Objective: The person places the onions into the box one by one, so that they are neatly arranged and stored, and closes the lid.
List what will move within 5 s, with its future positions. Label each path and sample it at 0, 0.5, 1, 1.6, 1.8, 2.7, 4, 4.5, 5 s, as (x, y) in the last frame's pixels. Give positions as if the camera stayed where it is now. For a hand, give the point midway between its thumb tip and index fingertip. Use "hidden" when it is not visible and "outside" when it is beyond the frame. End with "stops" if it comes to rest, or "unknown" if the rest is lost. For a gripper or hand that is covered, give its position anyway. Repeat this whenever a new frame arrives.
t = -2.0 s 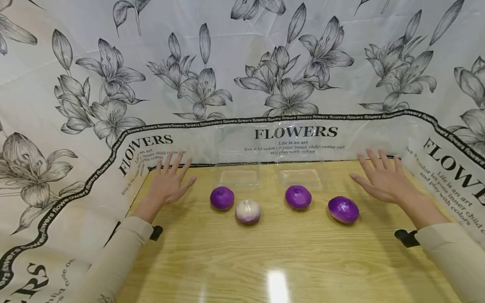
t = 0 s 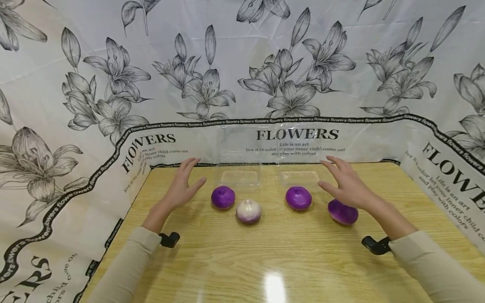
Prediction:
left hand: (211, 168) (213, 169) (215, 168) (217, 170) (218, 170) (223, 171) (225, 175) stops
right hand: (326, 171) (316, 173) (310, 177) (298, 183) (293, 184) (271, 194) (254, 207) stops

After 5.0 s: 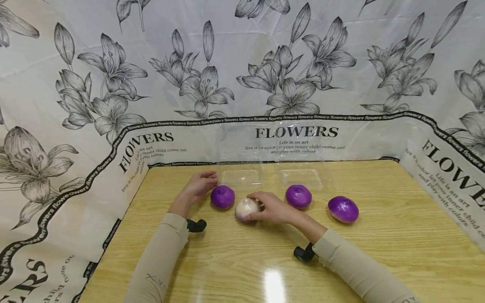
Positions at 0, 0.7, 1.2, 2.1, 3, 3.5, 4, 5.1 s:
white and purple onion: (247, 210) (247, 201) (241, 180) (233, 171) stops
right hand: (254, 207) (253, 198) (247, 179) (238, 170) (236, 170) (236, 171) (241, 170) (250, 180)

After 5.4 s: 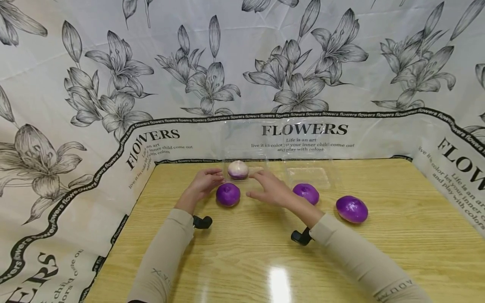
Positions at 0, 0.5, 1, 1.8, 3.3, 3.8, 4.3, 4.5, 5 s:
round purple onion: (228, 194) (228, 194) (228, 194) (227, 196) (250, 175) (256, 170) (256, 165) stops
right hand: (255, 184) (251, 188) (240, 191) (232, 192) (255, 175) (261, 168) (262, 164) stops

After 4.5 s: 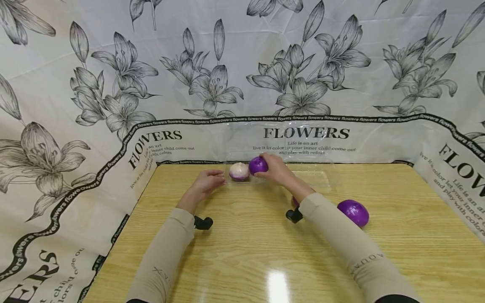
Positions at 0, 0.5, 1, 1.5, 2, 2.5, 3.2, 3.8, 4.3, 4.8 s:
right hand: (264, 165) (262, 166) (263, 170) (263, 172) (266, 161) (275, 140) (275, 139) (275, 144) (278, 149) (277, 159)

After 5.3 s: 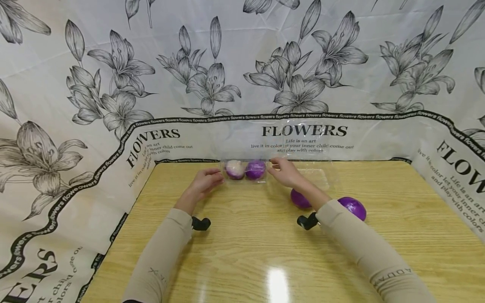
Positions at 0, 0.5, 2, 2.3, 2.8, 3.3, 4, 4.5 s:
left hand: (229, 173) (226, 172) (230, 175) (230, 176) (227, 175) (232, 170) (260, 166) (272, 166)
right hand: (276, 163) (277, 168) (277, 174) (276, 175) (279, 172) (303, 167) (340, 175) (350, 188)

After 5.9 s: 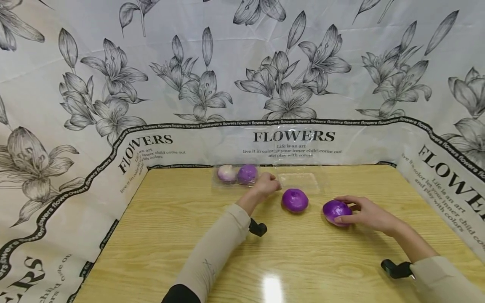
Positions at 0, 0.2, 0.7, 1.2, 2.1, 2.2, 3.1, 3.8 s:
large purple onion: (337, 213) (337, 213) (336, 211) (327, 191) (303, 173) (301, 173) (291, 175) (291, 176)
right hand: (341, 208) (342, 208) (339, 207) (331, 188) (308, 170) (306, 170) (296, 172) (297, 172)

